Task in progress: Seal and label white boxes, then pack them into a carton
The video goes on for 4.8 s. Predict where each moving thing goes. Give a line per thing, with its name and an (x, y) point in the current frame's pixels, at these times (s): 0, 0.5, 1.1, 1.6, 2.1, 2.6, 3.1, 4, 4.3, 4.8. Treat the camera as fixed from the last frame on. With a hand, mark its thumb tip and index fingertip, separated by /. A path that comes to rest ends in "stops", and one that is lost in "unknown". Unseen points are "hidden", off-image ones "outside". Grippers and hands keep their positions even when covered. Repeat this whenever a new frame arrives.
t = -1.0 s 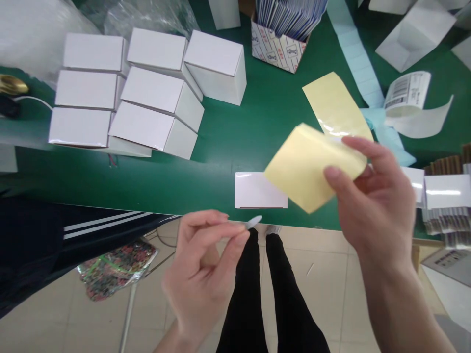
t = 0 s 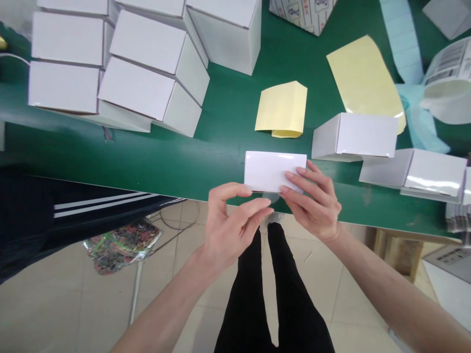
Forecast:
small white box: (275, 173) (276, 171) (275, 171) (276, 171) (275, 170) (274, 172) (276, 169) (295, 159) stops
left hand: (264, 209)/(268, 201) (272, 201)/(277, 197) (274, 196)/(275, 192) (271, 195)/(268, 200) (265, 196)/(279, 196) (272, 199)/(279, 186) (269, 196)/(290, 186) unknown
right hand: (287, 197)/(281, 192) (286, 196)/(282, 192) (288, 198)/(284, 192) (283, 197)/(282, 189) (284, 198)/(284, 190) (290, 199)/(290, 188) (311, 207)/(304, 198) unknown

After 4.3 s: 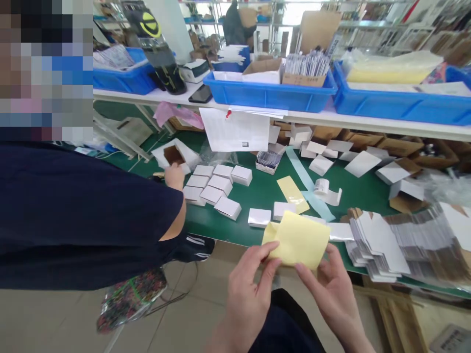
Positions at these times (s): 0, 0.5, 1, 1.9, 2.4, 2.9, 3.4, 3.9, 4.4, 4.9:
folded yellow sticker sheet: (298, 241) (288, 266) (265, 250) (257, 249) (250, 242) (276, 192) (272, 195) stops
small white box: (228, 208) (228, 208) (228, 208) (228, 208) (228, 208) (229, 209) (236, 219) (237, 217) stops
left hand: (276, 262)/(277, 246) (263, 281)/(267, 265) (224, 253)/(232, 244) (230, 229)/(239, 217) (220, 229)/(225, 224) (219, 211)/(222, 201) (224, 224)/(221, 214) (224, 223)/(222, 216) (224, 225)/(226, 222) (225, 224)/(227, 222)
right hand: (300, 265)/(313, 238) (278, 291)/(284, 262) (244, 261)/(244, 250) (247, 228)/(249, 221) (240, 225)/(243, 218) (264, 188)/(273, 184) (232, 223)/(227, 219) stops

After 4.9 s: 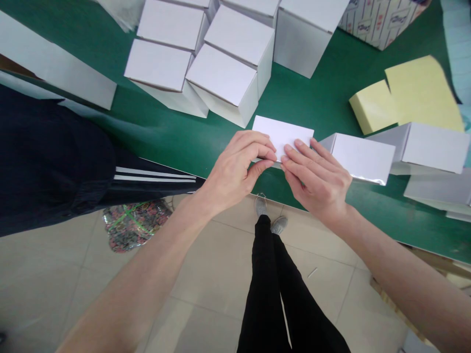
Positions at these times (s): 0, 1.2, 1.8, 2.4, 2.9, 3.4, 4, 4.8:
small white box: (361, 159) (361, 159) (363, 158) (354, 161) (361, 165) (384, 164) (387, 167) (391, 171)
small white box: (283, 141) (281, 141) (303, 140) (297, 139) (307, 145) (320, 146) (330, 147) (330, 147)
small white box: (425, 149) (425, 149) (425, 149) (429, 162) (439, 173) (453, 185) stops
left hand: (274, 165)/(278, 161) (264, 168)/(280, 156) (291, 160)/(320, 144) (362, 171)/(361, 135) (372, 178)/(370, 143) (397, 176)/(402, 126) unknown
right hand: (287, 172)/(279, 161) (289, 170)/(282, 157) (367, 179)/(393, 129) (424, 174)/(443, 129) (438, 192)/(459, 148) (441, 96)/(441, 105) unknown

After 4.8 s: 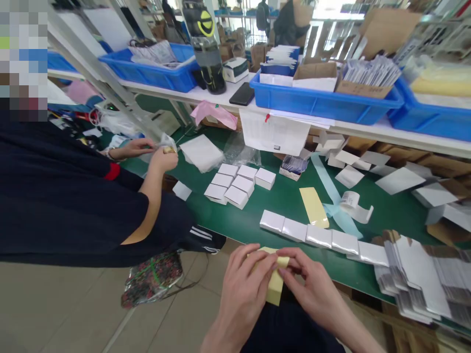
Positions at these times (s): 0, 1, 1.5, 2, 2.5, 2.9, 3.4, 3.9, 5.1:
folded yellow sticker sheet: (274, 275) (227, 245) (226, 245) (225, 245) (225, 244) (242, 224) (279, 198) stops
small white box: (236, 197) (236, 197) (236, 197) (236, 197) (236, 197) (236, 197) (237, 197) (235, 208) (237, 208)
left hand: (269, 267)/(278, 258) (219, 241)/(225, 236) (219, 239)/(224, 233) (216, 240)/(222, 230) (216, 237)/(221, 230) (212, 228)/(212, 225) (227, 201)/(232, 192) (229, 214)/(226, 203) (228, 213)/(229, 213)
right hand: (280, 268)/(276, 257) (225, 242)/(228, 232) (228, 239)/(228, 229) (227, 236)/(226, 226) (227, 232)/(225, 222) (247, 206)/(251, 205) (270, 196)/(277, 192) (234, 216)/(230, 209) (236, 218)/(231, 213)

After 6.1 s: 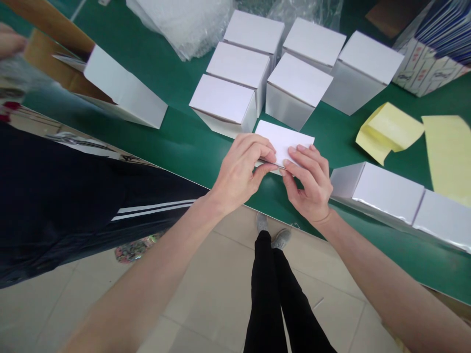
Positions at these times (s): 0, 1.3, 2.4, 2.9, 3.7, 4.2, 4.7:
folded yellow sticker sheet: (389, 132) (389, 132) outside outside hidden hidden hidden
small white box: (284, 146) (281, 147) (329, 164) stops
left hand: (277, 167)/(275, 163) (269, 168)/(287, 152) (415, 158)/(405, 107) outside unknown
right hand: (286, 175)/(282, 165) (292, 174)/(285, 166) outside unknown

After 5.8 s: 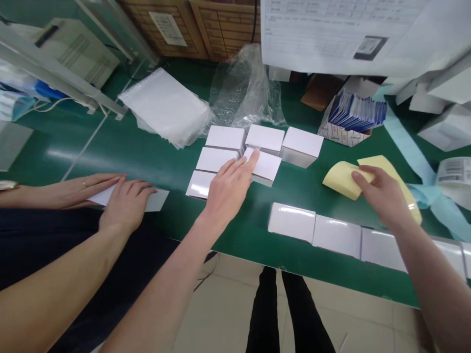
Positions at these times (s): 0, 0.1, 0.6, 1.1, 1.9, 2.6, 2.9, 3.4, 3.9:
small white box: (263, 167) (262, 167) (274, 171) stops
left hand: (252, 179)/(257, 152) (252, 176)/(262, 154) (274, 187)/(277, 169) (269, 186)/(272, 174) (274, 184)/(275, 183) (275, 185)/(272, 179) (271, 188)/(280, 185) (268, 188)/(278, 178) (269, 188)/(275, 177)
right hand: (355, 174)/(358, 167) (351, 181)/(369, 169) (286, 185)/(281, 181) (284, 184)/(281, 184) (284, 184)/(281, 183) (285, 182)/(283, 182) (286, 183)/(285, 184) (287, 183)/(285, 184) (290, 188)/(280, 182)

